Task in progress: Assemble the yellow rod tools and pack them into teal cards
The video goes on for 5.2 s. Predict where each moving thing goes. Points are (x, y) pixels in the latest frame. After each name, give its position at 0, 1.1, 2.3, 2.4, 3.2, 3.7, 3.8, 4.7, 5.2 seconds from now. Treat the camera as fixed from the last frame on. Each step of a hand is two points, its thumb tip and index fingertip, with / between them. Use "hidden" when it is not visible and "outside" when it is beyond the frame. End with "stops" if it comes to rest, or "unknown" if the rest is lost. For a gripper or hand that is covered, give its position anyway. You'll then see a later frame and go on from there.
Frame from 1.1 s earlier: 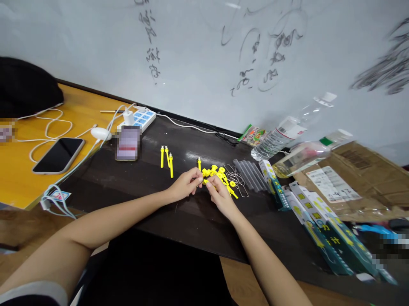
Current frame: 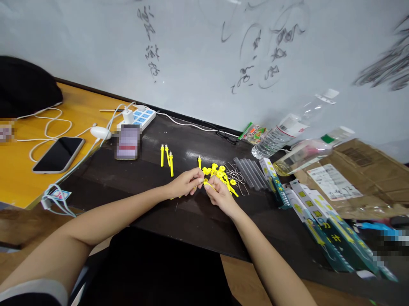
long yellow rod with flange: (198, 183) hidden hidden (179, 200) (184, 197) (185, 198) (185, 198) (175, 202) (174, 205)
clear plastic tube: hidden hidden hidden hidden hidden hidden hidden (250, 158) (232, 165)
left hand: (204, 181)/(202, 182) (205, 178)/(203, 181) (207, 180)/(204, 181) (206, 179)/(203, 181) (206, 182)/(201, 183) (210, 183)/(208, 189) (209, 182)/(207, 187) (208, 184)/(202, 186) (208, 188)/(204, 189)
right hand: (205, 185)/(210, 189) (209, 183)/(210, 188) (207, 183)/(204, 189) (207, 183)/(205, 189) (206, 186)/(208, 191) (218, 179)/(216, 174) (234, 172)/(231, 169) (248, 168)/(248, 168) (227, 172)/(227, 169)

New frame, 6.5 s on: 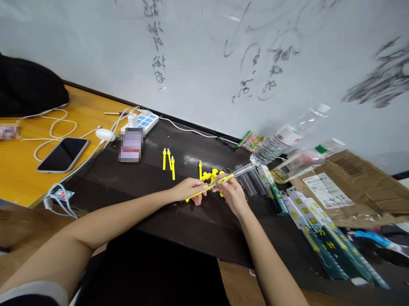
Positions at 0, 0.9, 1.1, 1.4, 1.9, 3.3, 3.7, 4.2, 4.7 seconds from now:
long yellow rod with flange: (200, 192) (209, 189) (212, 188) (219, 184) (219, 185) (220, 185) (219, 183) (209, 177) (200, 172)
short yellow rod: (227, 178) (238, 176) (242, 175) (251, 172) (250, 171) (253, 174) (248, 169) (236, 162) (228, 163)
clear plastic tube: (233, 174) (231, 178) (233, 177) (241, 174) (241, 175) (238, 178) (235, 175) (221, 169) (213, 167)
left hand: (210, 187)/(205, 195) (211, 189)/(206, 186) (211, 186)/(207, 186) (211, 191)/(206, 189) (210, 191)/(207, 197) (211, 190)/(205, 195) (211, 190)/(206, 196) (206, 180)/(202, 187) unknown
right hand: (222, 182)/(219, 178) (217, 184)/(213, 184) (222, 182)/(218, 182) (230, 178)/(227, 178) (228, 179)/(224, 179) (213, 185)/(217, 190) (212, 183)/(216, 187) (226, 178)/(218, 183) (211, 191)/(213, 188)

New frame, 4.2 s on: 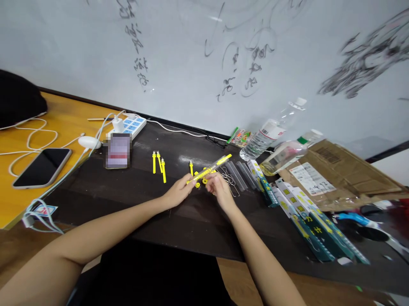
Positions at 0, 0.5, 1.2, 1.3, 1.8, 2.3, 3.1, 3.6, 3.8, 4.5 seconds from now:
long yellow rod with flange: (199, 177) (190, 172) (179, 167) (180, 167) (180, 168) (182, 167) (184, 171) stops
short yellow rod: (224, 160) (216, 162) (206, 164) (208, 165) (207, 168) (209, 168) (212, 173) (206, 173) stops
clear plastic tube: (210, 168) (202, 167) (192, 165) (193, 166) (192, 167) (194, 167) (197, 172) stops
small yellow ring: hidden hidden (205, 182) (208, 180) (217, 170) (220, 170) (220, 175) (215, 174) stops
right hand: (215, 177)/(209, 181) (203, 190)/(204, 188) (204, 183)/(207, 184) (207, 180)/(210, 181) (216, 173)/(218, 173) (222, 171)/(222, 170) (219, 175)/(219, 173) (216, 176)/(216, 174) stops

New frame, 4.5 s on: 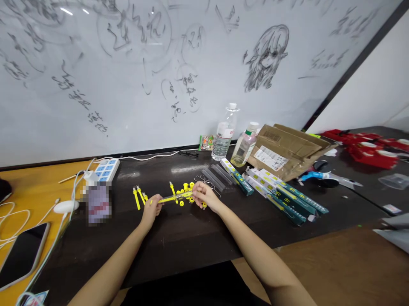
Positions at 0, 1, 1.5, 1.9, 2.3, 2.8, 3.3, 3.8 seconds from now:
short yellow rod: (187, 195) (182, 188) (186, 192) (189, 194) stops
yellow cylindrical end cap: hidden (200, 202) (203, 188) (200, 192) (198, 194) (195, 194) (194, 193) (197, 195)
right hand: (193, 193)/(195, 191) (201, 204)/(198, 201) (200, 190)/(202, 188) (197, 195)/(198, 192) (195, 198)/(195, 194) (198, 192)/(199, 190) (197, 193)/(199, 191) (197, 188)/(202, 197)

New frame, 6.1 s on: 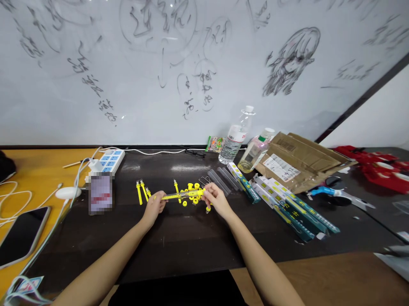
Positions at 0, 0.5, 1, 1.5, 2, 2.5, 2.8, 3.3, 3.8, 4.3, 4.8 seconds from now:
right hand: (203, 192)/(205, 192) (204, 190)/(206, 194) (202, 194)/(201, 189) (200, 196)/(200, 190) (213, 188)/(211, 188) (197, 195)/(196, 193) (198, 196)/(195, 192) (202, 196)/(201, 195) (202, 194)/(203, 194) (204, 191)/(203, 190) (202, 193)/(202, 191)

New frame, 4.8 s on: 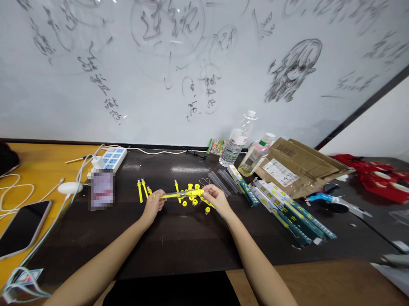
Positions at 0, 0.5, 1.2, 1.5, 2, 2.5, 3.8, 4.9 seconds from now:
right hand: (203, 193)/(203, 192) (203, 193)/(203, 196) (203, 196)/(203, 194) (203, 194)/(205, 199) (204, 194)/(205, 199) (205, 193)/(204, 196) (204, 194)/(205, 200) (204, 193)/(204, 201)

